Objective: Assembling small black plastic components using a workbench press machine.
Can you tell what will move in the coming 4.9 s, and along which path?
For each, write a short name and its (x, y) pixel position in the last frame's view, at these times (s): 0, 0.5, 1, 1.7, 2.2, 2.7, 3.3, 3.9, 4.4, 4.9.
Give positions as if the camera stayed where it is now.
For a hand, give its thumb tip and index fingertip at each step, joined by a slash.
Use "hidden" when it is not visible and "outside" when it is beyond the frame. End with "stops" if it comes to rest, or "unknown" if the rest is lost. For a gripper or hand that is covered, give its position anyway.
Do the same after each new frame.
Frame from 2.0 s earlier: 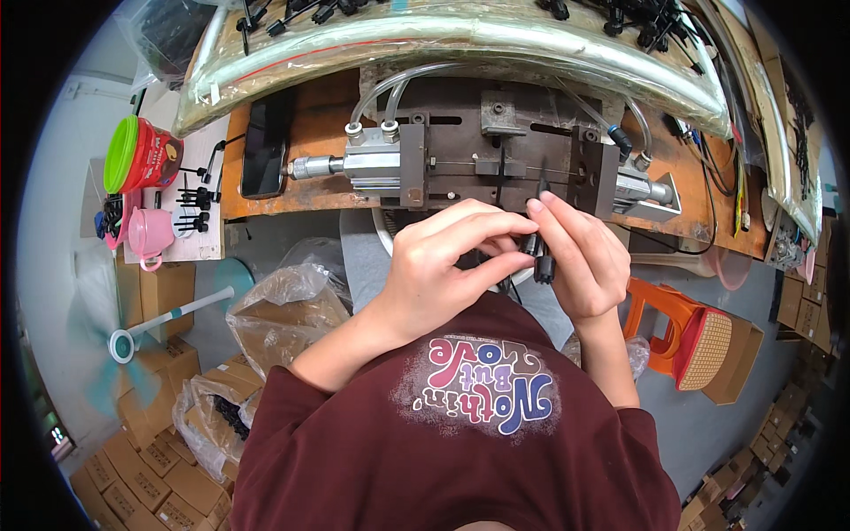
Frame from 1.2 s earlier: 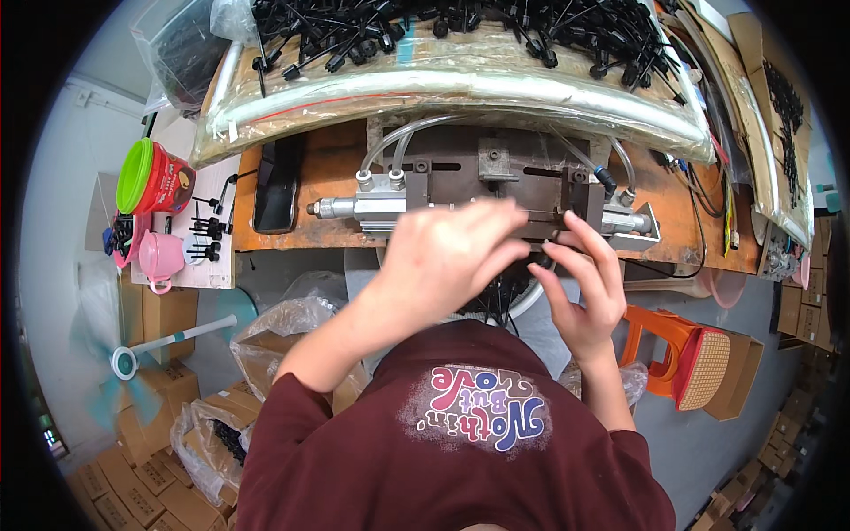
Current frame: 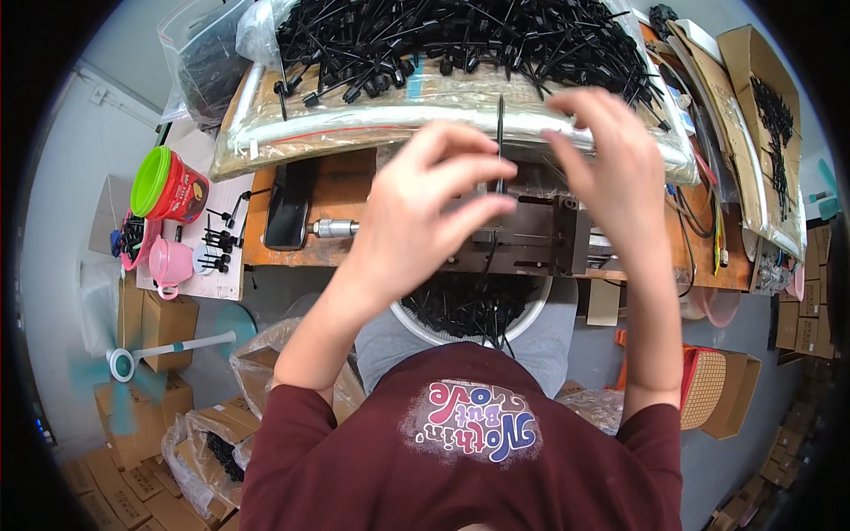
black plastic stem with cap: (499, 146) (494, 224) (491, 251) hidden hidden hidden hidden hidden hidden hidden
black plastic stem with cap: (538, 88) (530, 110) (521, 237) (491, 226) hidden hidden hidden hidden hidden hidden
black plastic stem with cap: hidden hidden hidden (465, 62) (489, 174) (490, 220) (495, 221) hidden hidden hidden
black plastic stem with cap: hidden hidden hidden hidden hidden hidden (504, 68) (519, 237) (492, 233) (492, 228)
black plastic stem with cap: hidden hidden hidden hidden hidden hidden hidden (537, 210) (574, 240) (548, 241)
left hand: (501, 206)/(507, 171) (488, 291)/(491, 275) (485, 167)/(481, 150) (482, 80)/(474, 46) (486, 227)/(490, 197) (488, 294)/(492, 275) (487, 286)/(490, 273) (495, 263)/(506, 223) (482, 299)/(493, 281) (489, 292)/(493, 266)
right hand: (554, 132)/(560, 112) (546, 140)/(538, 119) (519, 281)/(522, 264) (498, 279)/(504, 261) (469, 48)/(462, 30) (430, 30)/(419, 22) (516, 67)/(501, 50) (549, 211)/(517, 176) (556, 246)/(559, 199) (532, 287)/(540, 267)

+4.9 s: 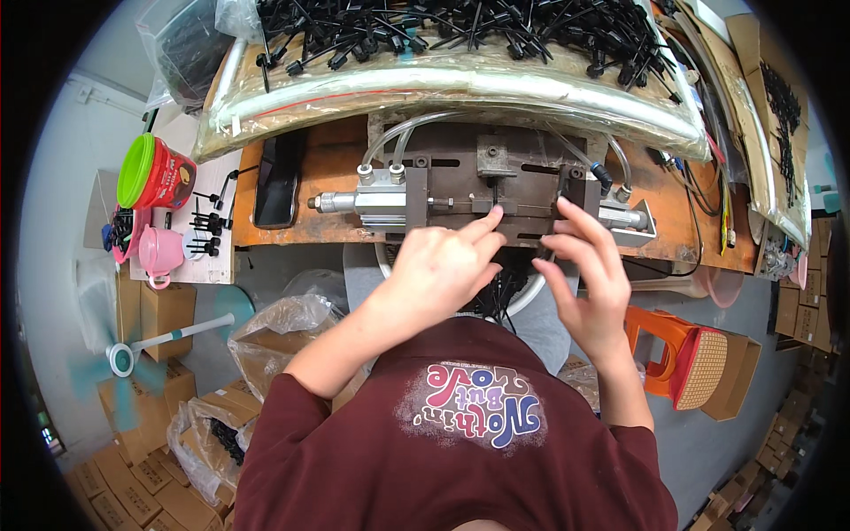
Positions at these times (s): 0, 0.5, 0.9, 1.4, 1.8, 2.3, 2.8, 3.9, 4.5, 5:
black plastic stem with cap: (558, 212) (496, 192) (496, 232) hidden hidden hidden hidden hidden hidden hidden
black plastic stem with cap: hidden hidden (473, 55) (491, 191) (498, 191) hidden hidden hidden hidden hidden
bunch of black plastic stems: hidden hidden hidden hidden (513, 42) (577, 1) (525, 145) (431, 212) (445, 216) (414, 205)
black plastic stem with cap: hidden hidden hidden hidden hidden hidden hidden hidden (469, 251) (497, 196)
left hand: (493, 266)/(498, 238) (481, 20)/outside (459, 56)/(461, 30) (487, 266)/(493, 245) (490, 260)/(494, 244) (501, 272)/(503, 253) (540, 174)/(525, 121) (436, 220)/(461, 237) (453, 216)/(479, 230) (428, 219)/(447, 239)
right hand: (539, 262)/(549, 241) (502, 262)/(499, 246) (505, 211)/(516, 189) (498, 42)/(501, 3) (521, 48)/(528, 29) outside/(558, 2) (522, 142)/(512, 137) (489, 264)/(503, 253) (483, 292)/(483, 269) (503, 259)/(502, 248)

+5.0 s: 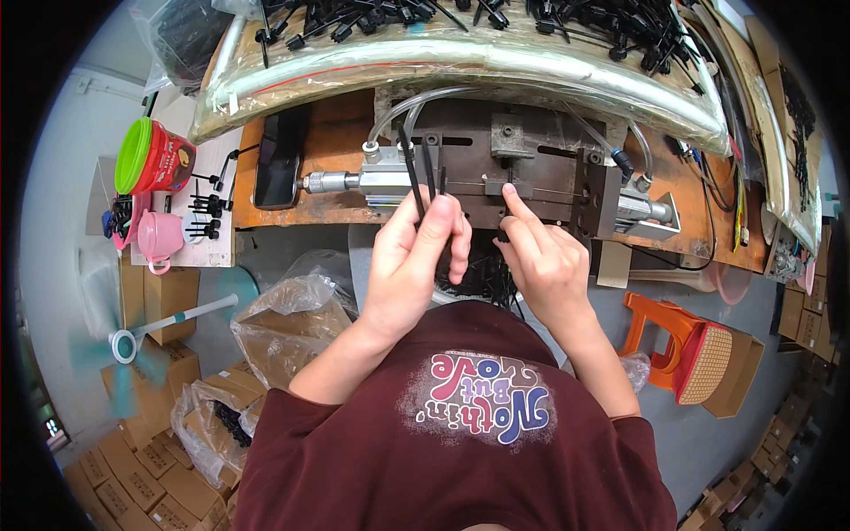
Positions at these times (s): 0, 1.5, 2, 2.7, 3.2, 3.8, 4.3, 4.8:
bunch of black plastic stems: (422, 186) (460, 194) hidden hidden hidden hidden hidden hidden
black plastic stem with cap: hidden (475, 197) (510, 180) hidden hidden hidden hidden hidden
black plastic stem with cap: hidden (452, 191) (461, 212) (499, 183) (509, 172) hidden hidden hidden
bunch of black plastic stems: hidden hidden hidden hidden hidden (608, 3) (596, 51) (636, 144)
left hand: (437, 201)/(458, 223) (479, 215)/(500, 215) (489, 255)/(489, 179) (499, 257)/(497, 236) (502, 249)/(505, 231) (596, 407)/(612, 373) outside (549, 299)/(571, 277)
right hand: (515, 244)/(514, 233) (490, 275)/(498, 245) (510, 244)/(513, 233) (546, 22)/(529, 2) (484, 21)/(467, 11) outside (598, 46)/(588, 32) (607, 115)/(608, 95)

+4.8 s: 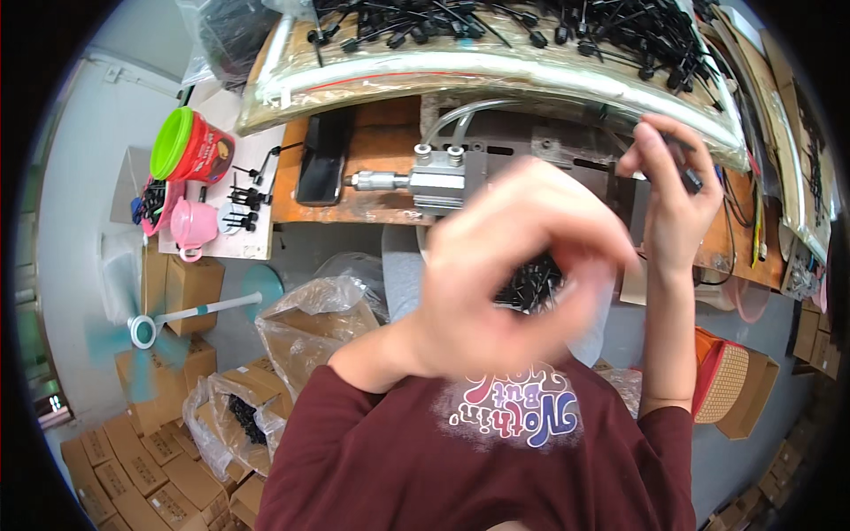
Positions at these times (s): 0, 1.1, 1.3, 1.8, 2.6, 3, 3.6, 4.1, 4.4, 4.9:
black plastic stem with cap: hidden (622, 246) (596, 250) (549, 194) hidden hidden hidden hidden hidden hidden
black plastic stem with cap: hidden (641, 281) (611, 283) (623, 263) (547, 187) (552, 198) hidden hidden hidden hidden
black plastic stem with cap: hidden hidden hidden hidden (540, 40) (562, 65) (546, 193) (547, 184) hidden hidden
bunch of black plastic stems: hidden hidden hidden hidden hidden hidden hidden (580, 42) (638, 54) (630, 186)
left hand: (596, 284)/(616, 264) (546, 262)/(555, 234) (570, 283)/(581, 243) (538, 257)/(547, 238) (552, 48)/(539, 21) (573, 107)/(565, 79) (537, 266)/(539, 246) (540, 255)/(542, 239) (559, 233)/(562, 202) (554, 253)/(581, 209)
right hand: (639, 132)/(640, 114) (606, 254)/(627, 243) (585, 273)/(596, 254) (589, 281)/(619, 232) (552, 257)/(551, 241) (551, 241)/(565, 218) (582, 28)/(562, 14) (576, 36)/(572, 25) (634, 48)/(629, 42) (619, 192)/(608, 176)

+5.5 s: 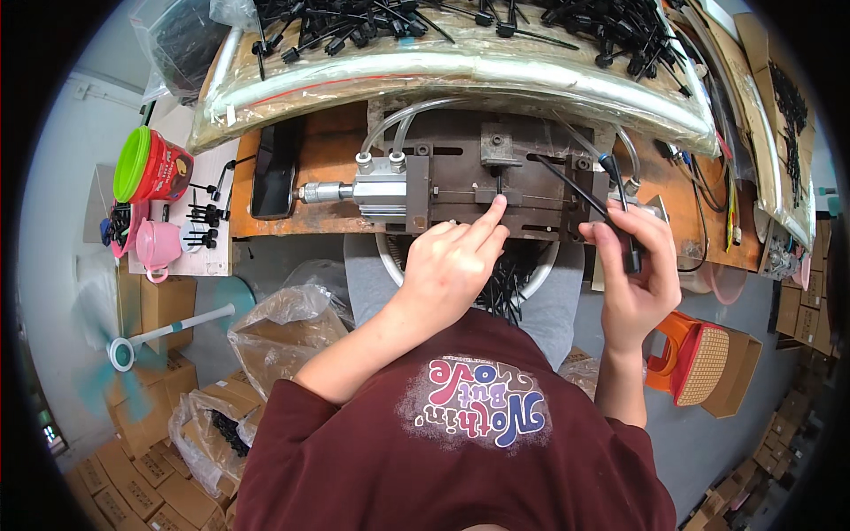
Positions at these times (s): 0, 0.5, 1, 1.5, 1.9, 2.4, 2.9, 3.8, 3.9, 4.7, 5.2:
bunch of black plastic stems: (611, 219) (551, 250) (567, 252) (593, 254) (538, 246) hidden hidden hidden hidden hidden hidden
black plastic stem with cap: hidden hidden (491, 201) (499, 185) (498, 203) hidden hidden hidden hidden hidden hidden
black plastic stem with cap: hidden hidden hidden hidden hidden (603, 221) (604, 230) (501, 196) (501, 187) (495, 218) hidden
black plastic stem with cap: hidden hidden hidden hidden hidden hidden (469, 270) (424, 298) (422, 296) (490, 290) (542, 255)
left hand: (491, 254)/(498, 235) (529, 264)/(532, 227) (487, 264)/(500, 239) (490, 253)/(494, 235) (525, 287)/(533, 247) (497, 257)/(498, 241) (446, 277)/(449, 270) (414, 287)/(415, 278) (410, 288)/(412, 281) (466, 357)/(477, 325) (480, 369)/(489, 338)
right hand: (594, 228)/(613, 209) (549, 257)/(539, 230) (563, 262)/(555, 237) (580, 248)/(581, 229) (538, 259)/(538, 223) (584, 237)/(609, 186) (574, 253)/(598, 225) (497, 257)/(502, 244) (497, 247)/(501, 235) (513, 249)/(488, 253) (563, 231)/(542, 239)

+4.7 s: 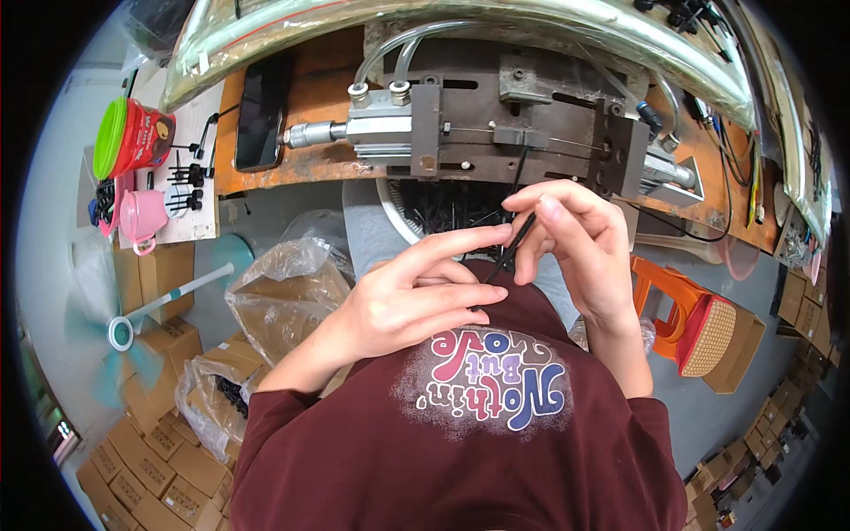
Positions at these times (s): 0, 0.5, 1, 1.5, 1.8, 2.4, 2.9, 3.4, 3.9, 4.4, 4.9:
black plastic stem with cap: (513, 247) (575, 210) (565, 241) (561, 244) (559, 231) (518, 127) (519, 130) hidden hidden hidden hidden
black plastic stem with cap: hidden hidden hidden hidden hidden outside outside outside outside (508, 96) (506, 168)
black plastic stem with cap: hidden hidden hidden hidden hidden hidden hidden hidden hidden (673, 30) (655, 25)
left hand: (481, 324)/(495, 288) (498, 340)/(510, 306) (513, 326)/(527, 298) (514, 326)/(527, 295) (515, 311)/(529, 278) (517, 206)/(518, 184) (516, 214)/(516, 193) outside outside (500, 167)/(507, 123) (492, 233)/(503, 208)
right hand: (542, 200)/(511, 203) (601, 184)/(575, 191) (603, 195)/(571, 207) (592, 211)/(565, 216) (568, 215)/(550, 216) (585, 202)/(588, 186) unknown

